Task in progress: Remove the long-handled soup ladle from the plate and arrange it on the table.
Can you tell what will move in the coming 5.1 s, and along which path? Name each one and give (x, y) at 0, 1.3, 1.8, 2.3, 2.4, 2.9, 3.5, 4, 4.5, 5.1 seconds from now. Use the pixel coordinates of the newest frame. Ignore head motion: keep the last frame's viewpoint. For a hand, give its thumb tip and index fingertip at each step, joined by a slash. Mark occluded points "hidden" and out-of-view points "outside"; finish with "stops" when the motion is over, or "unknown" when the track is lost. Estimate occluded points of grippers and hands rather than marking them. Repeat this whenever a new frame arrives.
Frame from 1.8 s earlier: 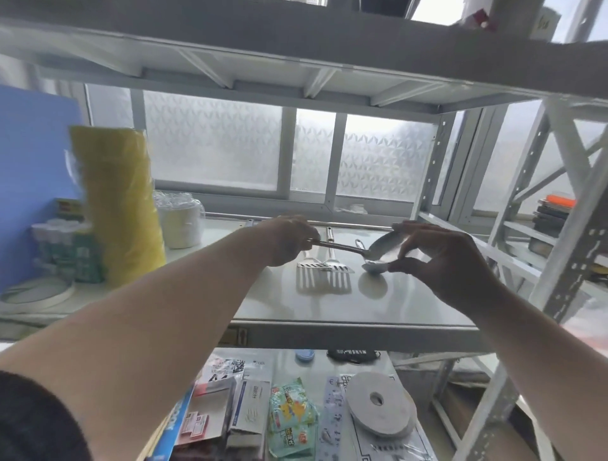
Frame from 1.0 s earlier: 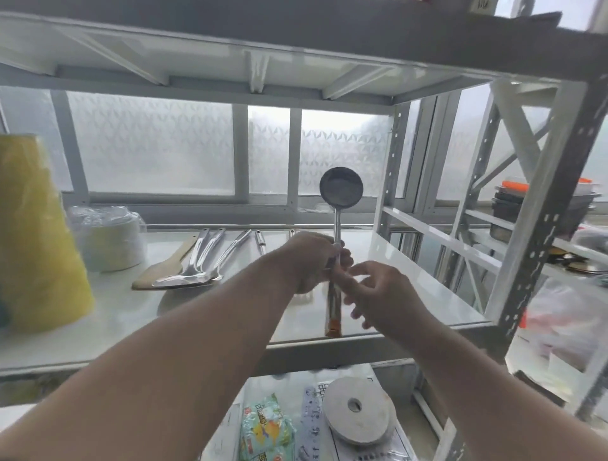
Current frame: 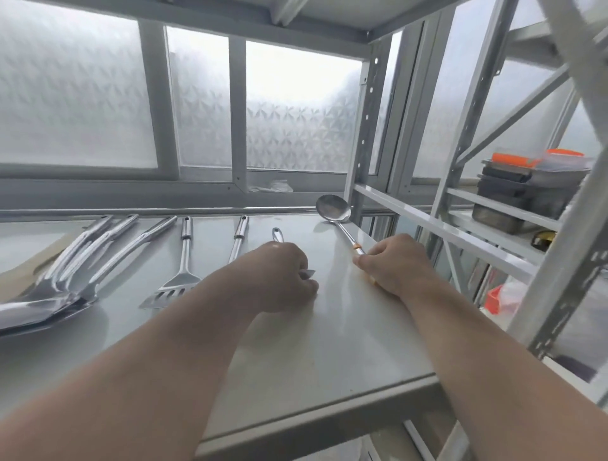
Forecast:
large steel ladle with orange-trimmed handle: (350, 238) (348, 234) (353, 234) (371, 238) (370, 238) (372, 240) (372, 241) (352, 237) stops
small steel ladle: (278, 238) (278, 238) (278, 238) (278, 238) (278, 238) (278, 238) (298, 263) (321, 221) (332, 206) (334, 241)
left hand: (307, 280)/(287, 286) (322, 277)/(306, 283) (320, 277)/(302, 286) (318, 279)/(296, 287) (318, 279)/(297, 288) (317, 279)/(298, 286) (317, 280)/(312, 277) (319, 212)/(318, 216) (293, 180)/(307, 199) (327, 276)/(310, 263)
right hand: (359, 257)/(367, 270) (369, 246)/(373, 258) (376, 261)/(382, 265) (395, 260)/(408, 271) (394, 261)/(407, 271) (393, 257)/(408, 271) (388, 252)/(410, 268) (354, 242)/(375, 210) (370, 230)/(375, 225) (358, 262)/(359, 256)

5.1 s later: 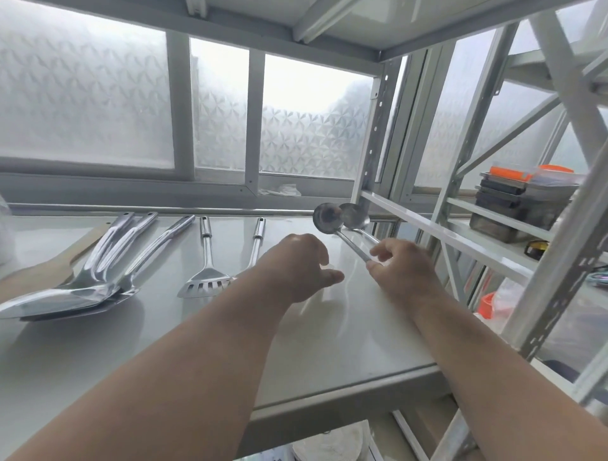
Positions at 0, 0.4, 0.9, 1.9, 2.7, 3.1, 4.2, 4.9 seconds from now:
small steel ladle: (350, 242) (350, 262) (356, 258) (328, 232) (332, 231) (331, 231) (331, 229) (338, 221)
left hand: (342, 274)/(325, 262) (343, 287)/(327, 270) (339, 283)/(321, 280) (339, 283)/(322, 274) (340, 285)/(328, 275) (338, 283)/(321, 281) (338, 284)/(323, 279) (267, 318)/(217, 318)
right hand: (370, 263)/(370, 257) (365, 276)/(376, 276) (374, 277)/(378, 283) (352, 249)/(350, 254) (338, 243)/(354, 244) (347, 242)/(363, 238) (350, 242)/(364, 238) (277, 306)/(278, 277)

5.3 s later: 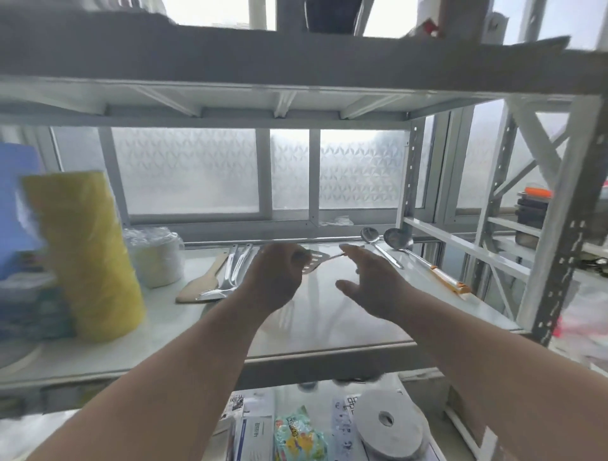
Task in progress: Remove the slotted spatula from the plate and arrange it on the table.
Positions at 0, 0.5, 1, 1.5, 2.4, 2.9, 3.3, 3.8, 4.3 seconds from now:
steel slotted spatula: (328, 258) (340, 244) (356, 239) (347, 237) (348, 260) (352, 260) (354, 259) stops
left hand: (305, 253)/(304, 267) (289, 230)/(296, 236) (321, 196)/(340, 216) (369, 265)/(364, 264) (364, 271)/(356, 268) (370, 266)/(361, 263) (362, 267)/(360, 259) stops
right hand: (339, 283)/(345, 248) (382, 250)/(383, 242) (376, 278)/(372, 284) (363, 268)/(365, 276) (356, 279)/(358, 284) (360, 287)/(354, 272) (363, 284)/(358, 271) (361, 279)/(360, 270) (363, 275)/(363, 268)

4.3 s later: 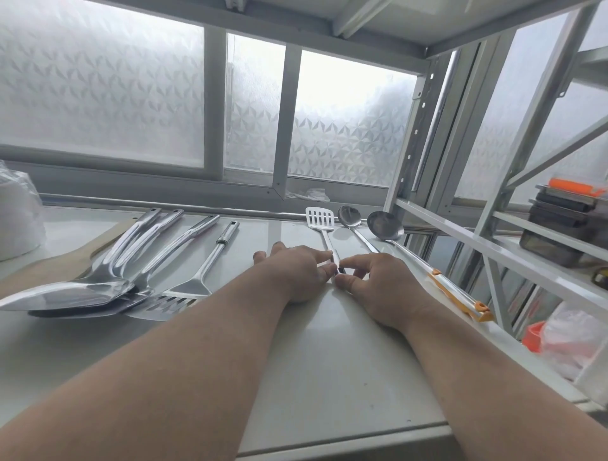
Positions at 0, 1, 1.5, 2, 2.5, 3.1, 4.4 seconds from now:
left hand: (338, 261)/(337, 251) (341, 262)/(336, 253) (344, 264)/(338, 254) (345, 267)/(338, 254) (343, 266)/(336, 254) (343, 266)/(336, 254) (139, 278)/(134, 302)
right hand: (337, 274)/(338, 262) (339, 273)/(340, 262) (339, 276)/(337, 263) (342, 277)/(344, 265) (342, 277)/(344, 266) (342, 276)/(345, 265) (193, 321)/(206, 262)

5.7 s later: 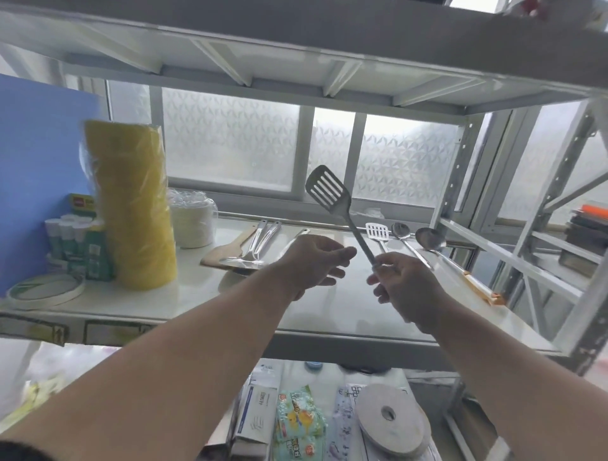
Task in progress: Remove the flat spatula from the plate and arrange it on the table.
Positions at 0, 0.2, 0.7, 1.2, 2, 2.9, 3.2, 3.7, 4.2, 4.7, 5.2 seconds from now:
steel slotted spatula: (353, 230) (353, 246) (356, 240) (354, 247) (354, 247) stops
left hand: (354, 249)/(346, 255) (363, 257)/(359, 265) (362, 251)/(355, 254) (358, 252)/(356, 255) (361, 254)/(358, 249) stops
right hand: (380, 267)/(372, 266) (365, 267)/(366, 260) (362, 259)/(359, 250) (353, 262)/(353, 256) (356, 277)/(356, 259) (358, 270)/(361, 260) (361, 271)/(361, 260) stops

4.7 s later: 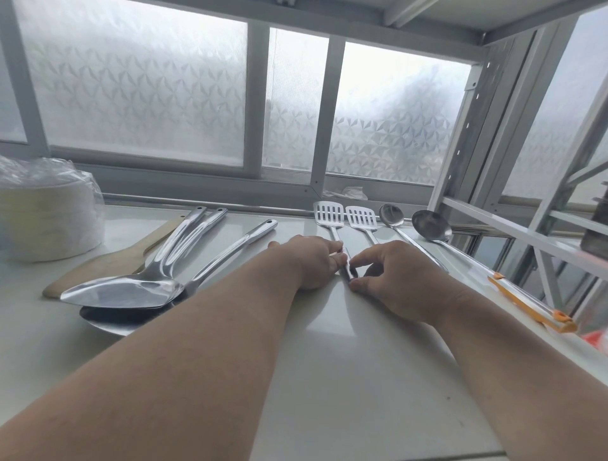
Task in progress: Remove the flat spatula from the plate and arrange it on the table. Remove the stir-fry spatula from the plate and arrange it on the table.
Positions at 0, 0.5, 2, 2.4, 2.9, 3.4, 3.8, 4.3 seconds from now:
steel stir-fry spatula: (156, 265) (156, 265) (156, 265) (156, 265) (154, 265) (231, 168) (317, 168) (302, 170)
left hand: (346, 252)/(343, 241) (346, 252)/(343, 241) (161, 309)/(159, 262) (101, 327)/(56, 351) (73, 290)/(75, 307) (87, 19)/(82, 60) outside (178, 4)/(185, 83)
right hand: (350, 281)/(347, 265) (351, 281)/(348, 264) (231, 310)/(228, 286) (193, 317)/(193, 290) (217, 315)/(212, 282) (288, 281)/(329, 212) (365, 261)/(395, 226) (369, 286)/(379, 300)

